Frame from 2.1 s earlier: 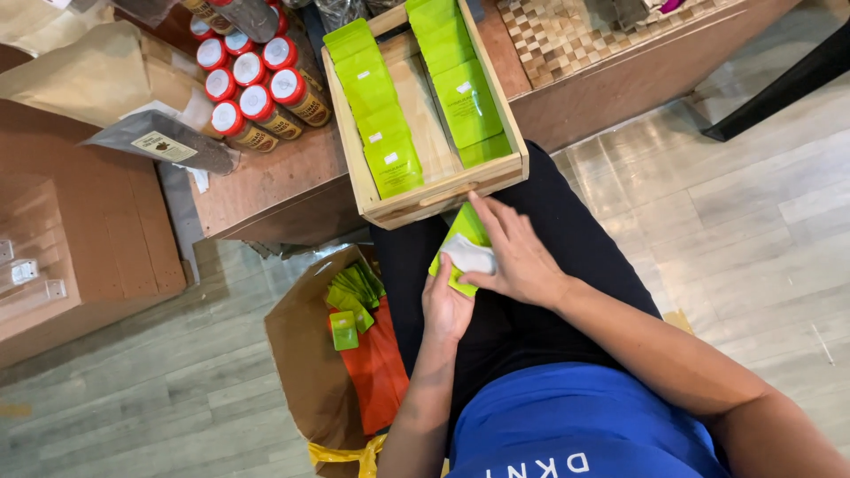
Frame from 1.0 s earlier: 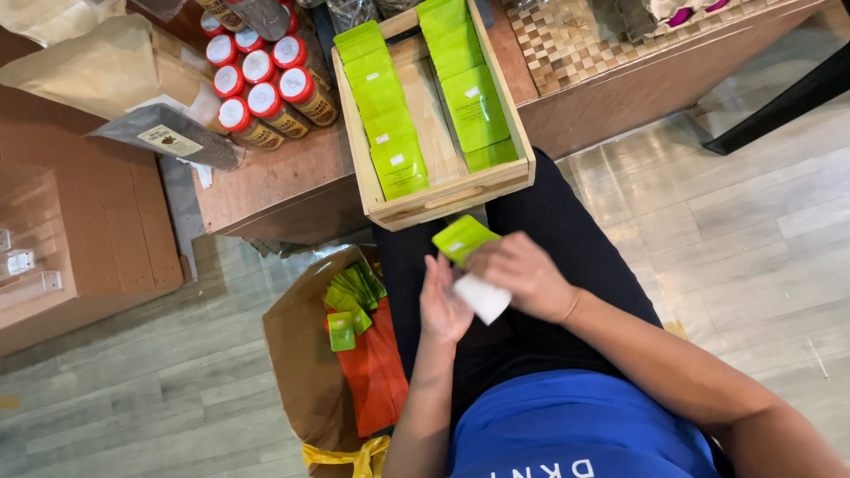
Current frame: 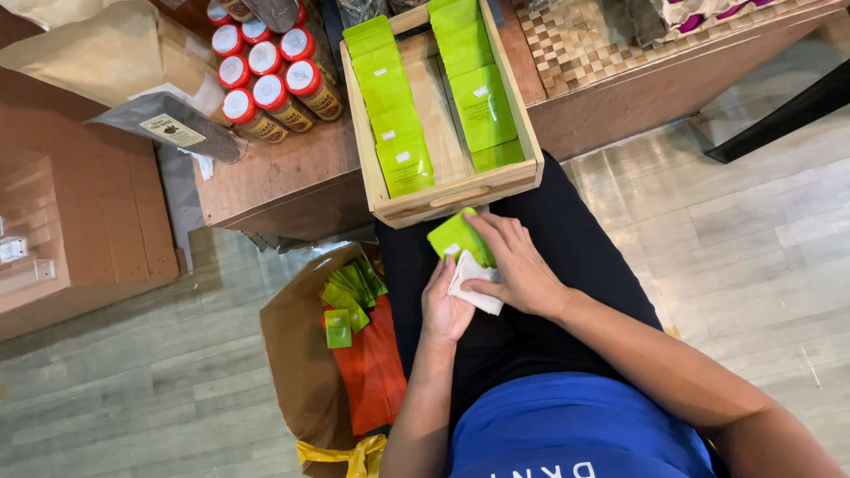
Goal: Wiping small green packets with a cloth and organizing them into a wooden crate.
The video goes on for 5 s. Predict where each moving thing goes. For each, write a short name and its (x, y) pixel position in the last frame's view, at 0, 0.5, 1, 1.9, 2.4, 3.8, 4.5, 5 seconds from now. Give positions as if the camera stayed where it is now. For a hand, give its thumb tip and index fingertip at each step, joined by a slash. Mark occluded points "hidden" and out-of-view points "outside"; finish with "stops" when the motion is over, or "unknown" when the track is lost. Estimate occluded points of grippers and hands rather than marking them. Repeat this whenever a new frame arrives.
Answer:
white cloth: (475, 284) (483, 266) (494, 245) (488, 226) (471, 282) (484, 237) (490, 236) (507, 232)
small green packet: (461, 244) (466, 258) (484, 273) (481, 268) (461, 249) (476, 269) (446, 244) (425, 102)
left hand: (450, 257)/(459, 237) (448, 253)/(462, 233) (477, 264)/(482, 241) (469, 258)/(477, 241) (441, 251)/(456, 234) (470, 258)/(469, 234) (457, 251)/(435, 232) (435, 132)/(397, 112)
right hand: (462, 288)/(466, 218) (477, 262)/(471, 210) (487, 238)/(491, 225) (488, 236)/(493, 228) (469, 292)/(465, 204) (481, 237)/(476, 223) (500, 238)/(481, 215) (515, 235)/(493, 226)

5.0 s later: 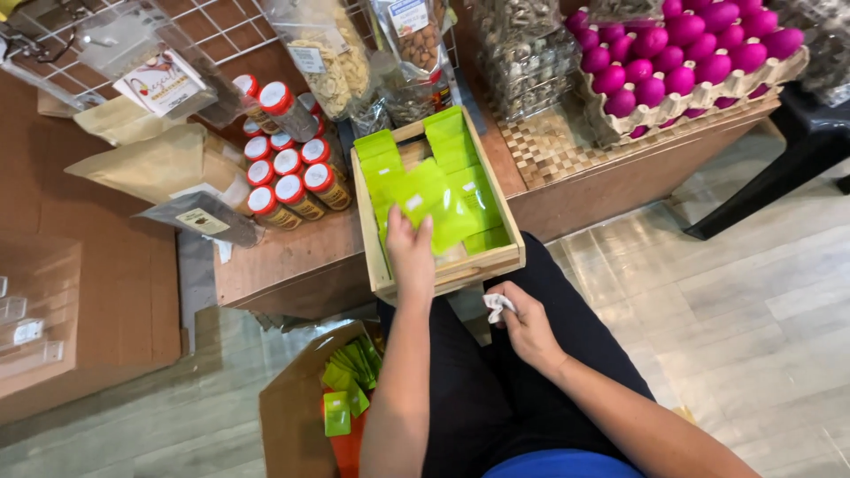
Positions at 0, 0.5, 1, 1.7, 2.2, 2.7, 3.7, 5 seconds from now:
white cloth: (498, 307) (492, 308) (492, 309) (491, 309) (492, 330) (415, 398) (397, 403) (385, 399)
small green packet: (421, 197) (475, 226) (477, 226) (490, 219) stops
left hand: (429, 221)/(398, 205) (462, 211)/(441, 194) (455, 209)/(431, 200) (468, 232)/(471, 201) (365, 433)/(361, 442) (393, 450)/(392, 450) (404, 407)/(403, 403) (409, 411)/(413, 408)
right hand: (505, 309)/(485, 302) (500, 308)/(480, 303) (500, 308)/(480, 303) (490, 297)/(486, 303) (486, 322)/(484, 322) (410, 392)/(404, 388) (392, 395)/(397, 399) (379, 394)/(387, 394)

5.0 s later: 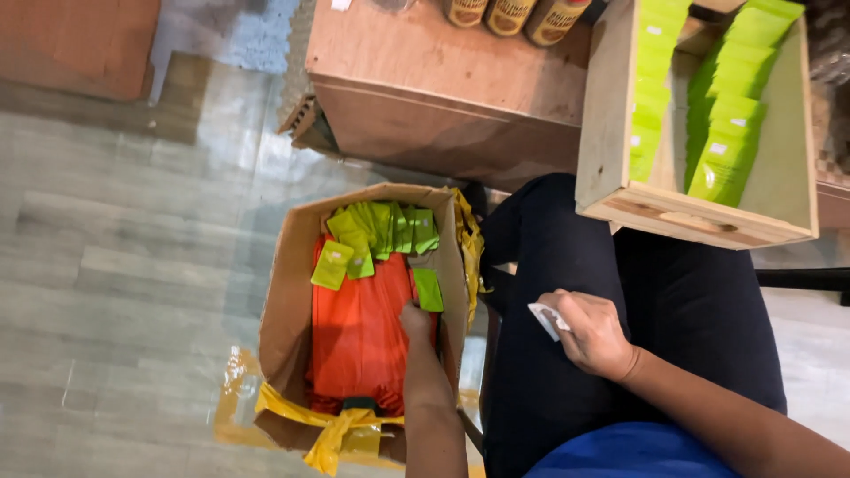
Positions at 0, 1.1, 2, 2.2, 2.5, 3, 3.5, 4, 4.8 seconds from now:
white cloth: (547, 319) (765, 380) (759, 322) (744, 325) (748, 319) (757, 327) (738, 339) (705, 337) (786, 332)
small green packet: (428, 289) (672, 277) (684, 310) (662, 315) (668, 322) (644, 290) (612, 262) (651, 270) (633, 271)
left hand: (424, 304)/(425, 302) (642, 344)/(634, 339) (705, 362)/(722, 314) (681, 342)/(691, 308) (703, 335)/(707, 320) (655, 296)/(664, 291) (625, 276)/(626, 255) (683, 295)/(679, 266) (653, 294)/(645, 266)
right hand: (546, 310)/(546, 312) (720, 372)/(784, 298) (737, 317)/(788, 275) (726, 320)/(755, 295) (751, 304)/(748, 307) (740, 323)/(795, 262) (712, 354)/(766, 256) (694, 311)/(710, 295) (820, 302)/(824, 300)

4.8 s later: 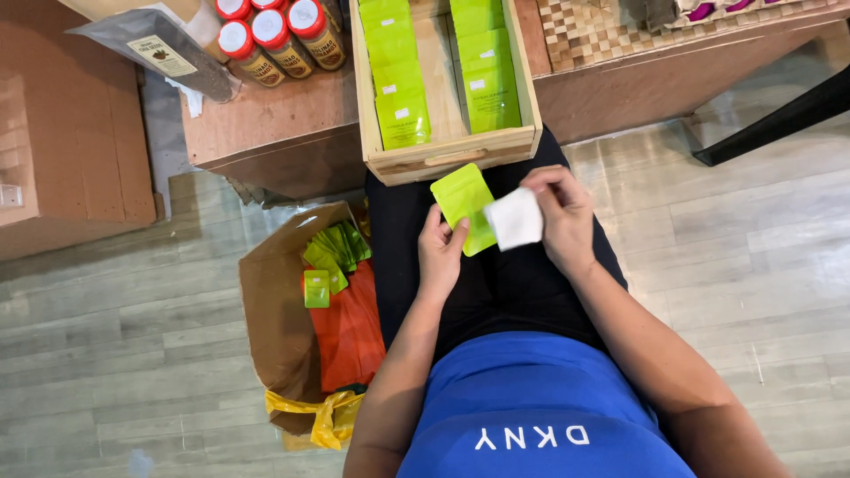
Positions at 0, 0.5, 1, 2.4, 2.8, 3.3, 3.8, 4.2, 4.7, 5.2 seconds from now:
white cloth: (515, 219) (486, 238) (499, 207) (442, 282) (456, 244) (459, 229) (443, 225) (451, 204) (475, 180) (471, 187)
small green packet: (466, 208) (474, 207) (490, 225) (441, 233) (463, 257) (465, 251) (459, 250) (460, 244) (468, 244) (434, 66)
left hand: (461, 224)/(451, 204) (468, 227)/(461, 192) (476, 228)/(479, 199) (401, 207)/(444, 175) (441, 209)/(482, 204) (446, 216)/(468, 213) (430, 208)/(464, 199) (439, 213)/(466, 203) (463, 226)/(476, 228) (423, 78)/(419, 78)
right hand: (538, 182)/(524, 182) (464, 225)/(490, 150) (514, 184)/(508, 183) (427, 263)/(440, 256) (453, 220)/(448, 205) (469, 200)/(457, 200) (442, 224)/(438, 203) (454, 199)/(462, 203) (482, 173)/(473, 183) (475, 174)/(468, 196)

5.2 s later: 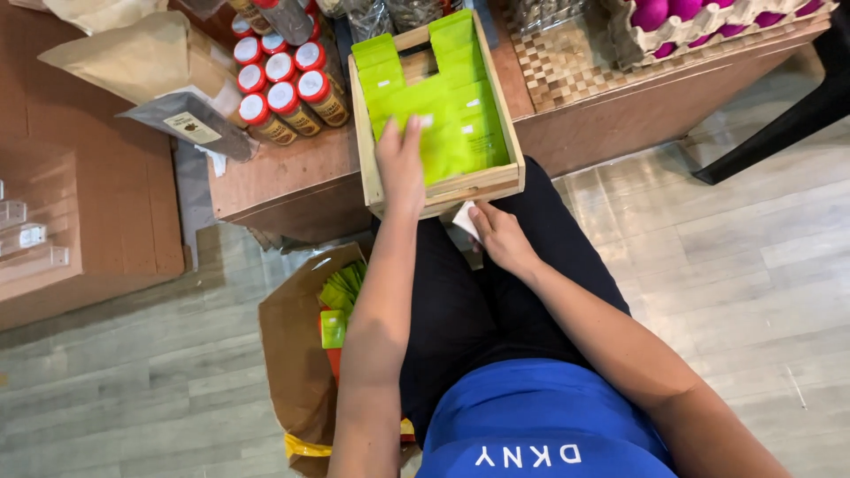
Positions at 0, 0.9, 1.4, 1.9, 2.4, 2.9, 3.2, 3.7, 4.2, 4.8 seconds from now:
white cloth: (466, 220) hidden hidden hidden hidden (589, 448) (499, 179) (404, 179) (371, 200) (392, 192)
small green packet: (425, 117) (476, 130) (478, 126) (477, 122) (478, 121) (481, 141) stops
left hand: (414, 128)/(411, 128) (483, 133)/(445, 109) (495, 142)/(480, 153) (494, 141)/(485, 152) (498, 143)/(490, 150) (481, 135)/(478, 143) (455, 128)/(454, 123) (297, 276)/(284, 280) (375, 352)/(380, 351) (345, 336)/(321, 340)

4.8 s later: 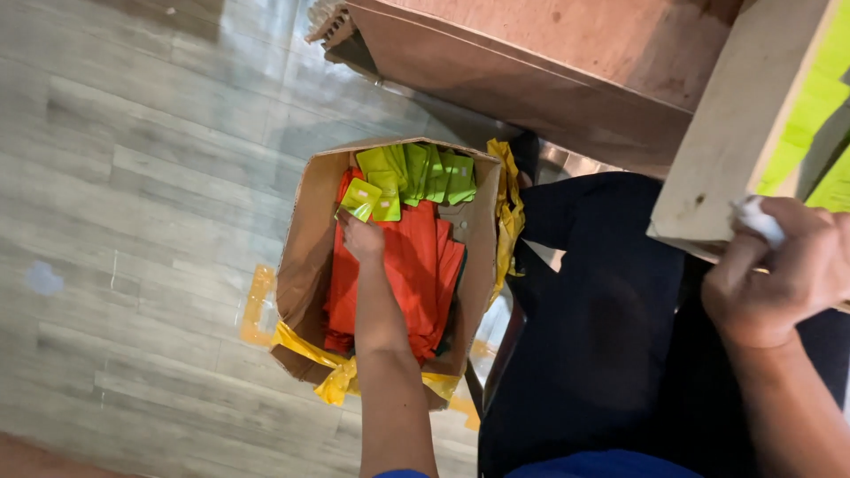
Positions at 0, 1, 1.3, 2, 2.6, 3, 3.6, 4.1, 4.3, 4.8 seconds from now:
white cloth: (757, 220) (766, 238) (752, 232) (744, 237) (765, 241) outside (787, 400) (751, 357) (763, 341) (755, 414)
small green packet: (360, 199) (396, 217) (391, 212) (397, 212) (434, 226) (753, 432) (753, 406) (704, 376) (732, 394) (727, 347)
left hand: (368, 220)/(336, 207) (397, 225)/(374, 220) (406, 222)/(360, 220) (403, 220)/(357, 223) (441, 248)/(420, 217) (658, 397)/(676, 340) (716, 407)/(742, 370) (676, 388)/(697, 361) (720, 369)/(726, 365) (705, 325)/(723, 316)
right hand: (780, 219)/(762, 209) (785, 238)/(769, 226) (778, 234)/(756, 221) (775, 237)/(753, 224) (766, 245)/(782, 228) outside (761, 410)/(819, 348) (740, 373)/(755, 348) (762, 352)/(750, 331) (730, 434)/(826, 336)

